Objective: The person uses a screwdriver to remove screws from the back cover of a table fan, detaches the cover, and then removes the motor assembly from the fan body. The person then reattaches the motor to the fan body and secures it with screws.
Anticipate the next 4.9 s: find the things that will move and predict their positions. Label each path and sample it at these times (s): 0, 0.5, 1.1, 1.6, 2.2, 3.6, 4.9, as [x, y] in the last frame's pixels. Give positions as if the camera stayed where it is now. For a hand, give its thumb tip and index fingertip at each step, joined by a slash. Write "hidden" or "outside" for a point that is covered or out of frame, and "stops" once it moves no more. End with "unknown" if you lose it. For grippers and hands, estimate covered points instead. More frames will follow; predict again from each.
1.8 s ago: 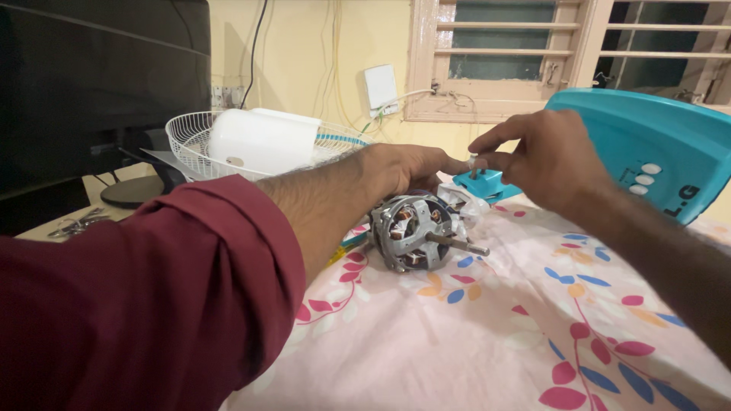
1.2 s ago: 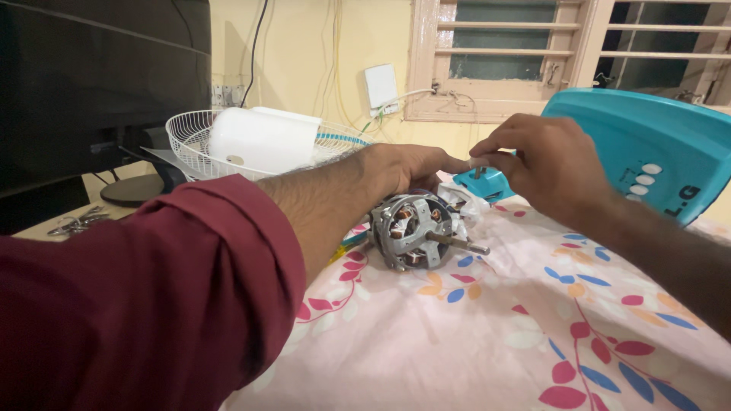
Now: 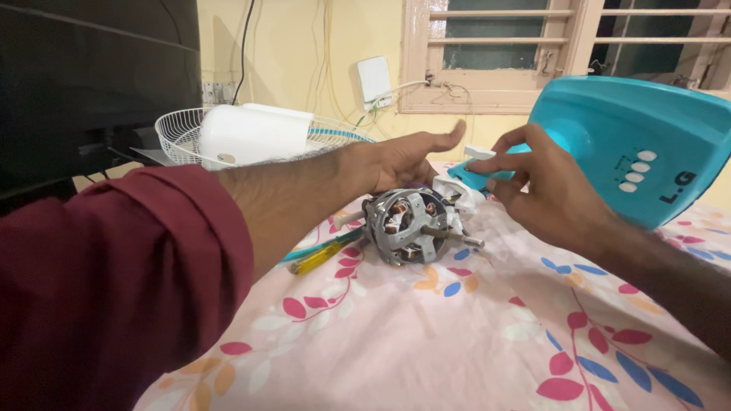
yellow-handled screwdriver: [324, 253] [324, 253] [311, 267] [320, 247] [502, 113] [479, 118] [480, 123]
left hand: [462, 134]/[448, 192] [472, 162]/[473, 181] [470, 173]/[469, 189] [470, 171]/[469, 186] [467, 152]/[461, 190] [464, 161]/[459, 187] [464, 163]/[458, 182]
right hand: [496, 186]/[486, 165] [488, 195]/[477, 176] [360, 282]/[316, 268] [325, 228]/[302, 209] [528, 79]/[523, 59] [477, 80]/[466, 56] [468, 103]/[478, 96]

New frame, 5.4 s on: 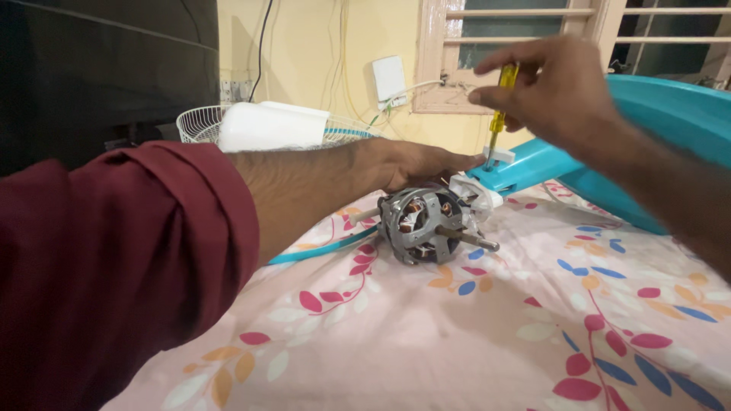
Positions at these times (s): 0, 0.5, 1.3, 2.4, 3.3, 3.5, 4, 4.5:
left hand: [482, 159]/[475, 173] [481, 159]/[472, 177] [481, 159]/[470, 177] [479, 164]/[478, 167] [474, 155]/[458, 185] [477, 158]/[468, 177] [477, 155]/[459, 184] [475, 169]/[475, 174]
right hand: [481, 98]/[486, 73] [502, 93]/[509, 73] [487, 86]/[485, 77] [489, 91]/[492, 80] [495, 79]/[493, 72] [495, 80]/[492, 69] [484, 84]/[482, 67] [498, 83]/[505, 74]

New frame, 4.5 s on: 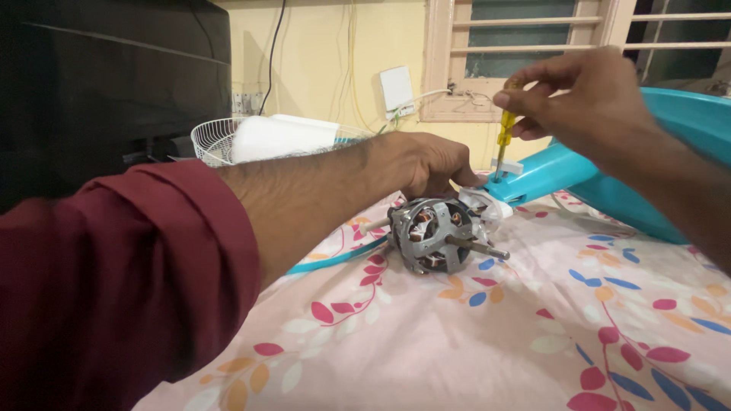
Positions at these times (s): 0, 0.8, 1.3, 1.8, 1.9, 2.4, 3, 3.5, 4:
left hand: [484, 183]/[484, 188] [485, 185]/[480, 179] [475, 183]/[475, 174] [512, 152]/[496, 151] [517, 151]/[493, 149] [510, 150]/[498, 152] [501, 148]/[498, 152] [508, 143]/[501, 145] [510, 138]/[499, 140]
right hand: [505, 99]/[512, 90] [500, 96]/[487, 86] [503, 99]/[496, 90] [496, 102]/[496, 95] [500, 99]/[501, 94] [502, 110]/[487, 93] [498, 110]/[499, 92] [501, 112]/[488, 87] [498, 109]/[487, 97]

